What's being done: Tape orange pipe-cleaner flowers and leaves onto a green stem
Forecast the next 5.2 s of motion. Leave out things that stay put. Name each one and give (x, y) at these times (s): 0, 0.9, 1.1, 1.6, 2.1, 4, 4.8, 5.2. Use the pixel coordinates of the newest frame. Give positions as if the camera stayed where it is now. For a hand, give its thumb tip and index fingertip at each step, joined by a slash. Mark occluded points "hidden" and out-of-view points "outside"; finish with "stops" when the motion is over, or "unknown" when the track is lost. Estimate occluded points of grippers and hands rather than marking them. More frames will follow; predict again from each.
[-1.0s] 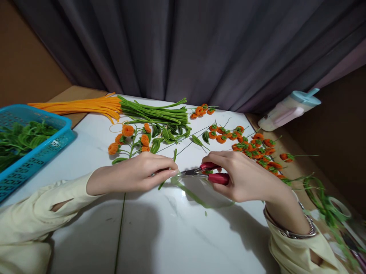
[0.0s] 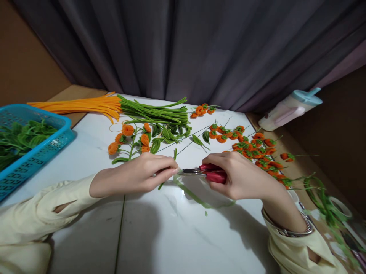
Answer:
red-handled pliers: (205, 171) (206, 174) (207, 173) (205, 173) (206, 174) outside outside outside
light green floral tape strip: (200, 201) (201, 203) (201, 203) (201, 202) (200, 203) (213, 211) (211, 212) (206, 213)
thin tape-wrapped wire stem: (178, 170) (179, 173) (179, 172) (179, 172) (179, 172) (181, 181) stops
left hand: (175, 169)/(176, 175) (176, 170)/(178, 176) (176, 170)/(178, 176) (176, 169)/(177, 176) (176, 171)/(178, 177) (177, 180)/(178, 182) (179, 181)/(178, 186) (177, 180)/(183, 183)
right hand: (212, 178)/(208, 176) (213, 180)/(206, 175) (215, 179)/(206, 175) (212, 179)/(207, 176) (213, 179)/(213, 180) (364, 238)/outside unknown

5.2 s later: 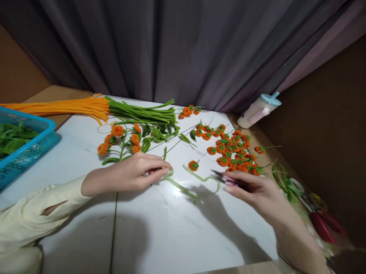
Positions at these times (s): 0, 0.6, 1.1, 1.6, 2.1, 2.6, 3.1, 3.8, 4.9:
small metal thread snips: (228, 179) (183, 172) (180, 174) (180, 173) (192, 174) (184, 174) (180, 173) stops
right hand: (222, 188)/(217, 181) (182, 177)/(181, 179) (180, 176)/(179, 179) (180, 175)/(179, 179) (194, 177)/(190, 181) (185, 176)/(183, 180) (181, 176)/(179, 180) stops

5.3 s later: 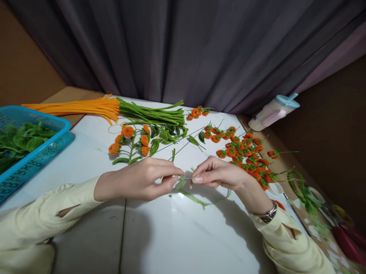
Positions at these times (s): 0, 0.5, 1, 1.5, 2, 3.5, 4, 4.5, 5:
small metal thread snips: (192, 179) (191, 179) (188, 179) (188, 181) (188, 181) (187, 185) (194, 176) (191, 173) (191, 174)
light green floral tape strip: (202, 203) (201, 203) (201, 202) (201, 203) (201, 203) (200, 204) (198, 203) (194, 201) (194, 201)
thin tape-wrapped wire stem: (182, 177) (181, 177) (178, 177) (177, 179) (177, 179) (177, 180) (177, 163) (181, 164) (179, 171)
left hand: (177, 178)/(186, 179) (184, 193)/(182, 179) (180, 176)/(177, 182) (179, 176)/(177, 184) (180, 177)/(177, 185) (176, 176)/(178, 182) (178, 178)/(184, 162) (176, 169)/(186, 161) (175, 171)/(176, 172)
right hand: (194, 182)/(191, 187) (194, 182)/(189, 185) (191, 183)/(187, 184) (191, 185)/(187, 187) (190, 185)/(187, 186) (189, 192)/(186, 193) (194, 178)/(190, 175) (189, 178)/(189, 168) (188, 170)/(183, 181)

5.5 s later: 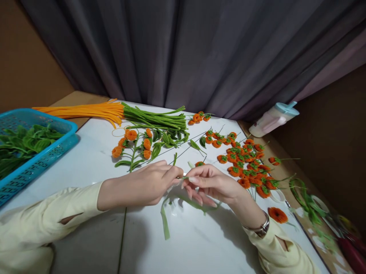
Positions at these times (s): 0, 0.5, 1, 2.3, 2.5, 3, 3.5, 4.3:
thin tape-wrapped wire stem: (183, 178) (182, 181) (178, 184) (180, 194) stops
left hand: (175, 181)/(178, 183) (172, 182)/(176, 187) (171, 180)/(166, 190) (164, 185)/(174, 198) (175, 192)/(182, 193) (174, 186)/(178, 198) (174, 189)/(177, 199) (173, 187)/(169, 201)
right hand: (190, 179)/(184, 187) (184, 183)/(187, 197) (190, 191)/(184, 187) (188, 201)/(186, 202) (190, 196)/(193, 207) (191, 194)/(196, 215) stops

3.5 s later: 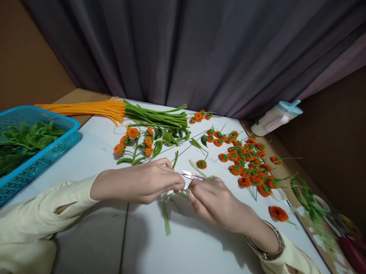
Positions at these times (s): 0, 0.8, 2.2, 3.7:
thin tape-wrapped wire stem: (185, 191) (183, 192) (182, 180) hidden
left hand: (176, 186)/(178, 196) (175, 184)/(170, 197) (182, 177)/(183, 178) (171, 202)/(167, 194)
right hand: (192, 192)/(197, 209) (192, 192)/(196, 211) (191, 183)/(188, 187) (230, 168)/(221, 159)

